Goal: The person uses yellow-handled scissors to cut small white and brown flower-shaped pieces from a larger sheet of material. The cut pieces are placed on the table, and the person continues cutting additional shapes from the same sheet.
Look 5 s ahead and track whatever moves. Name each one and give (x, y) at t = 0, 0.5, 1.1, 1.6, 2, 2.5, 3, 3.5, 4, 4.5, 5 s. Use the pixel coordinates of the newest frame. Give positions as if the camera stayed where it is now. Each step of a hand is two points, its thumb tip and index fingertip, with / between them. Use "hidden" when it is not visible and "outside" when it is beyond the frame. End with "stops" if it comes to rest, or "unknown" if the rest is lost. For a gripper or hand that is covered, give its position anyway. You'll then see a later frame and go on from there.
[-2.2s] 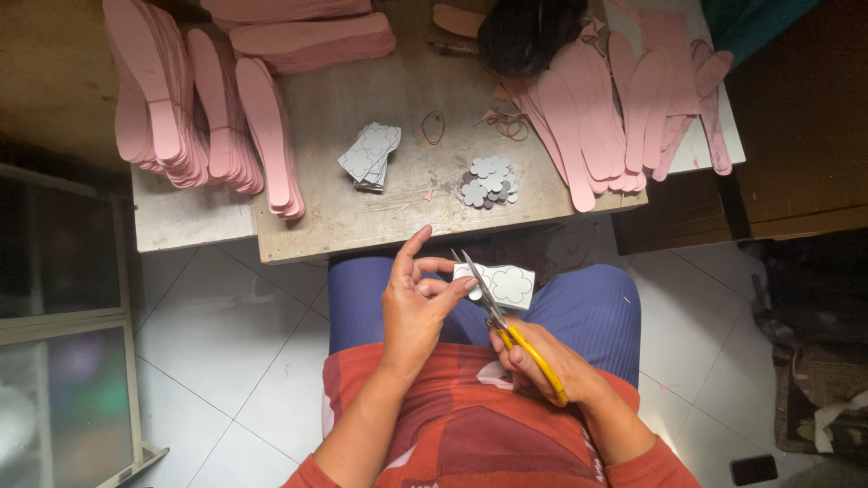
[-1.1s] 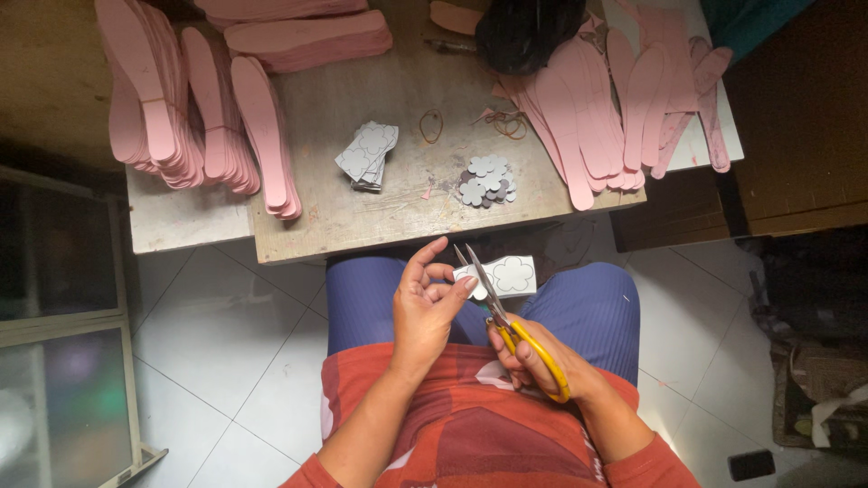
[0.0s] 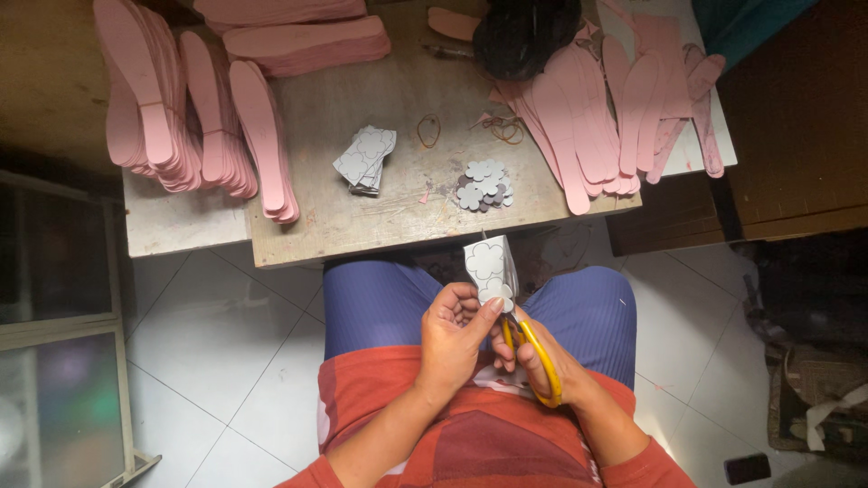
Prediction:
left hand: (496, 302)/(486, 297) (493, 300)/(484, 291) (489, 297)/(479, 274) (488, 297)/(479, 277) (483, 295)/(473, 272) (469, 286)/(457, 260) (476, 284)/(455, 252) (480, 291)/(459, 255) (473, 288)/(449, 251) (469, 284)/(445, 251) (476, 290)/(456, 257)
right hand: (529, 352)/(485, 312) (520, 354)/(489, 324) (520, 354)/(487, 293) (514, 353)/(487, 290) (515, 355)/(488, 324) (514, 357)/(503, 347) (507, 346)/(497, 339) (514, 350)/(494, 335) (516, 350)/(503, 344) (512, 346)/(501, 343) (512, 348)/(490, 336)

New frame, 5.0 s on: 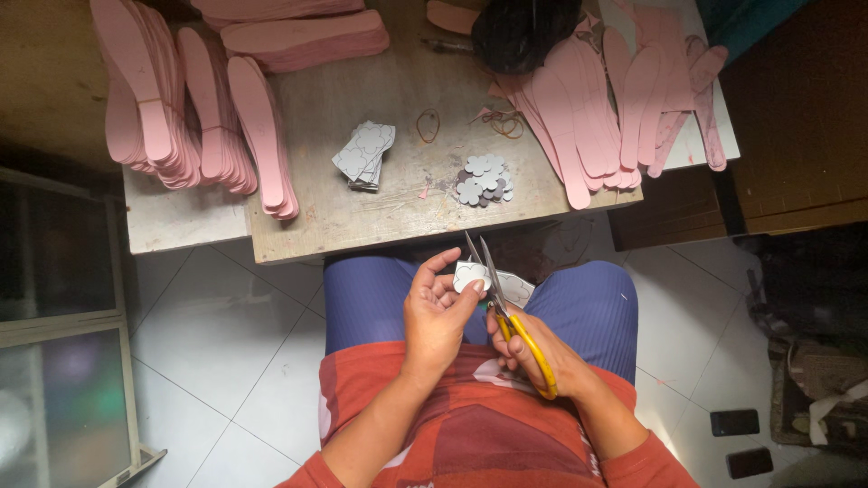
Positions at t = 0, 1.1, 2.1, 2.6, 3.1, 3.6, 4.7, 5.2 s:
white sheet with flower outlines: (490, 282) (481, 282) (484, 283) (488, 281) (506, 276) (506, 278) (505, 279) (500, 284)
left hand: (477, 285)/(457, 252) (468, 281)/(444, 244) (469, 281)/(457, 253) (465, 279)/(457, 269) (489, 294)/(484, 282) (490, 297)/(486, 287) (486, 289)/(482, 275) (481, 288)/(479, 272)
right hand: (512, 343)/(491, 331) (511, 347)/(498, 342) (524, 344)/(482, 338) (530, 346)/(482, 337) (529, 340)/(484, 327) (524, 347)/(488, 332) (517, 343)/(482, 310) (511, 349)/(483, 311)

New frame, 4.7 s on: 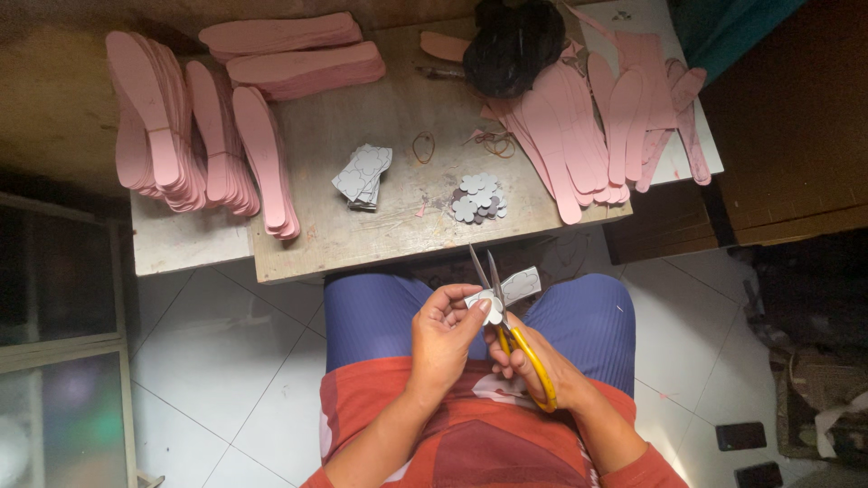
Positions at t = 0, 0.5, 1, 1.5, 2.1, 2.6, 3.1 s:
yellow-handled scissors: (505, 324) (499, 325) (491, 312) (462, 252) (450, 232) (451, 224) (451, 219)
white sheet with flower outlines: (502, 294) (497, 299) (484, 285) (453, 227) (436, 204) (433, 195) (432, 189)
left hand: (484, 305)/(479, 291) (478, 303)/(477, 288) (462, 284)/(457, 262) (434, 221)/(414, 192) (422, 200)/(402, 175) (418, 190)/(395, 165) (426, 192)/(401, 167)
right hand: (515, 357)/(480, 325) (509, 363)/(481, 327) (504, 342)/(482, 333) (478, 277)/(444, 273) (463, 248)/(440, 261) (463, 240)/(451, 257) (458, 237)/(441, 249)

